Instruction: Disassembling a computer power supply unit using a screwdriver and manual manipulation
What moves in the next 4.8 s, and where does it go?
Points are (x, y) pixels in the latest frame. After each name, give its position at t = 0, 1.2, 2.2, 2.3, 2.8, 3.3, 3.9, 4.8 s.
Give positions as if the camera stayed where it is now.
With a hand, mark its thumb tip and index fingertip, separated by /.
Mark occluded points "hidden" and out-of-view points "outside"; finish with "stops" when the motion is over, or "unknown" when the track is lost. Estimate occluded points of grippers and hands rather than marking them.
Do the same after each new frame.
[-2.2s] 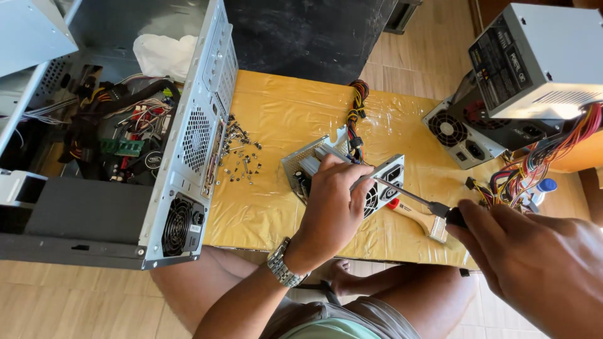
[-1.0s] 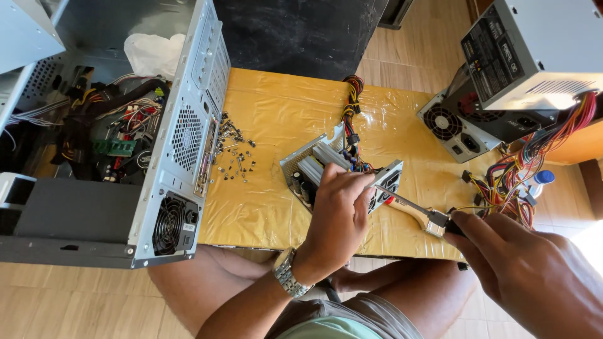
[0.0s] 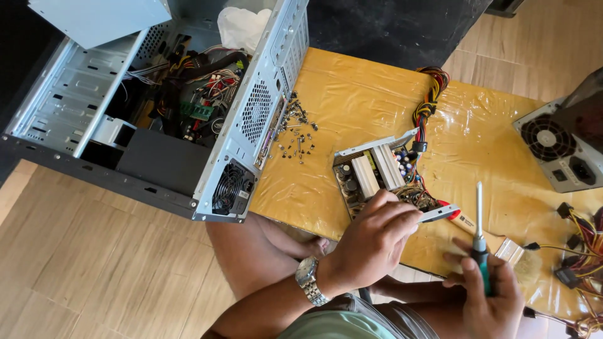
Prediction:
open power supply unit: (388, 181) (398, 191) (398, 191) (398, 191) (399, 191) (406, 184) stops
green-handled screwdriver: (480, 244) (480, 233) (427, 292) (422, 300) (449, 309) (429, 308) (426, 302) (423, 296)
red-tipped wooden paintbrush: (492, 242) (510, 224) stops
pile of small screws: (297, 130) (299, 109) (296, 130) stops
small metal screw: hidden hidden (378, 248) (380, 256) (414, 241) (390, 244) (386, 237) (384, 231)
left hand: (416, 226)/(423, 215) (328, 134)/(332, 131) (374, 247)/(377, 245) (377, 253)/(380, 252) (384, 248)/(383, 221) (390, 226)/(385, 217) (389, 217)/(368, 234) (386, 219)/(376, 215)
right hand: (470, 260)/(470, 260) (472, 250)/(484, 239) (434, 298)/(449, 289) (432, 324)/(435, 292) (456, 335)/(456, 313) (430, 335)/(444, 309) (428, 328)/(441, 304) (425, 321)/(436, 299)

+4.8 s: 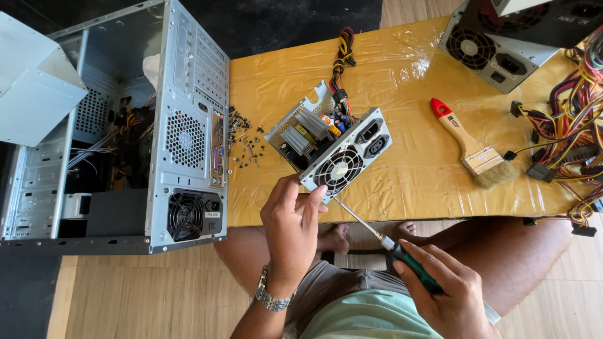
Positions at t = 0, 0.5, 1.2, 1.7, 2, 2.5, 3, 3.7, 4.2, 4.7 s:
open power supply unit: (329, 145) (331, 144) (310, 142) (304, 146) (305, 146) (312, 144) (319, 152) (305, 154) (338, 144) (333, 146)
green-handled screwdriver: (388, 244) (400, 241) (421, 217) (413, 208) (418, 211) (423, 221) (510, 214) (392, 182) (436, 149) (417, 148)
left hand: (319, 186)/(314, 187) (338, 193)/(331, 183) (335, 183)/(327, 179) (334, 186)/(325, 180) (335, 186)/(326, 180) (341, 188)/(330, 184) (339, 203)/(334, 185) (306, 198)/(304, 178) (258, 176)/(258, 168) (247, 160)/(238, 153)
right hand: (397, 267)/(400, 242) (417, 257)/(416, 247) (441, 231)/(440, 223) (429, 224)/(438, 207) (426, 236)/(446, 203) (433, 237)/(443, 229) (511, 234)/(519, 209) (386, 196)/(397, 181) (424, 163)/(438, 166) (410, 159)/(408, 158)

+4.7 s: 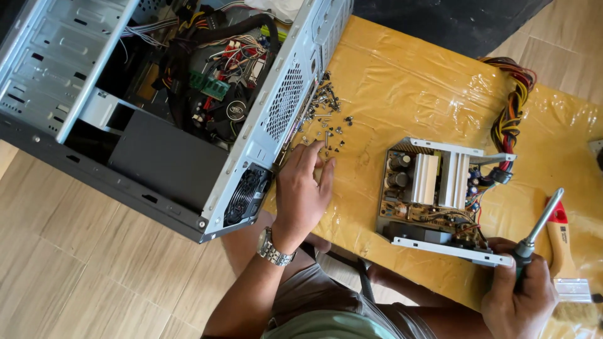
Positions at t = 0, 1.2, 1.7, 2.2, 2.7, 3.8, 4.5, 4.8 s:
open power supply unit: (443, 202) (476, 218) (470, 223) (470, 223) (470, 223) (458, 213) (486, 210) (482, 208)
green-handled screwdriver: (524, 250) (541, 262) (540, 276) (486, 323) outside outside outside outside
pile of small screws: (326, 113) (342, 110) (337, 112) (328, 124) stops
small metal screw: hidden hidden hidden hidden (452, 335) (431, 276) (510, 271) (504, 260)
left hand: (330, 158)/(325, 145) (348, 125)/(350, 123) (345, 141)/(344, 140) (379, 240)/(383, 228) (448, 333)/(450, 329) (443, 264)/(434, 239) (505, 251)/(473, 219) (501, 253)/(468, 224)
right hand: (510, 256)/(502, 249) (525, 273)/(513, 267) (521, 284)/(513, 276) (474, 334)/(518, 318) outside outside outside outside

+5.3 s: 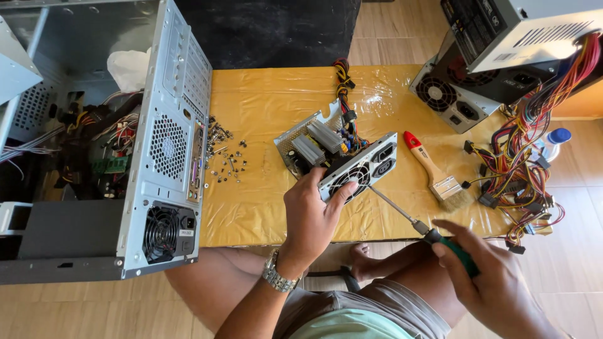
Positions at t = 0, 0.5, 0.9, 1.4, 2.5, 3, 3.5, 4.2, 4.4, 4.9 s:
green-handled screwdriver: (421, 227) (427, 222) (427, 218) (428, 215) (427, 226) (420, 230) (447, 186) (426, 179) (418, 177) (419, 178)
left hand: (353, 182)/(334, 182) (353, 185)/(334, 187) (354, 186)/(334, 188) (355, 184)/(332, 187) (356, 188)/(341, 182) (359, 197)/(342, 196) (355, 216)/(337, 197) (260, 184)/(251, 188) (260, 183)/(250, 186) (256, 180)/(250, 181)
right hand: (439, 250)/(436, 224) (440, 242)/(442, 225) (437, 235)/(444, 216) (442, 232)/(446, 213) (443, 239)/(442, 234) (433, 243)/(437, 251) (444, 198)/(460, 191) (409, 189)/(425, 183) (398, 187)/(413, 158) (393, 182)/(410, 167)

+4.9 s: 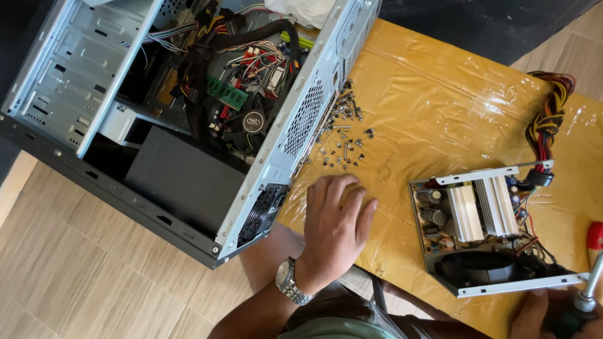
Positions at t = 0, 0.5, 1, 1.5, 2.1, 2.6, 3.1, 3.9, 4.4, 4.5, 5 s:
green-handled screwdriver: (584, 301) (576, 297) (577, 296) (579, 296) (578, 296) (576, 295) (577, 295) (574, 296) (570, 298) (568, 297) (563, 300)
pile of small screws: (345, 129) (345, 118) (343, 125) (343, 133) (343, 132) (341, 134) (339, 139) (339, 139) (348, 127) (350, 123) (356, 118)
left hand: (375, 198)/(366, 194) (377, 169)/(358, 148) (382, 185)/(368, 162) (362, 195)/(340, 168) (374, 198)/(356, 176) (371, 200)/(360, 178) (368, 297)/(334, 236) (392, 233)/(388, 205) (395, 209)/(377, 159) (401, 208)/(381, 159) (422, 187)/(397, 138)
right hand: (536, 279)/(578, 277) (534, 285)/(574, 296) (541, 284)/(571, 299) (539, 283)/(547, 294) (540, 282)/(571, 300) (540, 282)/(576, 303) (542, 280)/(569, 297) (541, 283)/(577, 296) (542, 286)/(571, 298) (544, 288)/(571, 295) (548, 290)/(569, 300)

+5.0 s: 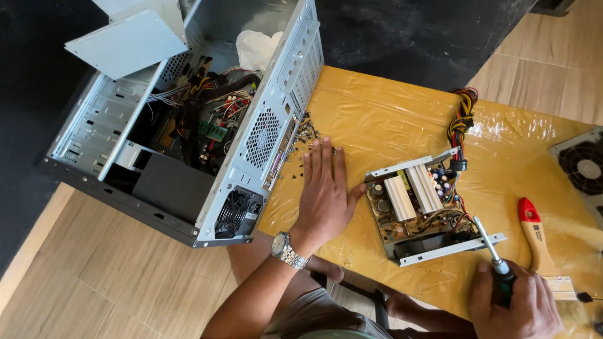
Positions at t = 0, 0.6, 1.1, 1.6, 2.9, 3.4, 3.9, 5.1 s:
green-handled screwdriver: (500, 266) (501, 268) (502, 268) (503, 268) (491, 273) (502, 288) hidden (470, 310)
left hand: (366, 183)/(341, 148) (338, 177)/(327, 140) (334, 180)/(333, 141) (331, 198)/(317, 161) (312, 212)/(314, 206) (315, 241)/(304, 210) (304, 292)/(286, 221) (358, 245)/(354, 231)
right hand: (487, 260)/(506, 266) (489, 259)/(506, 270) (489, 260)/(507, 267) (490, 259)/(505, 264) (489, 265)/(495, 270) (505, 283)/(500, 282) unknown

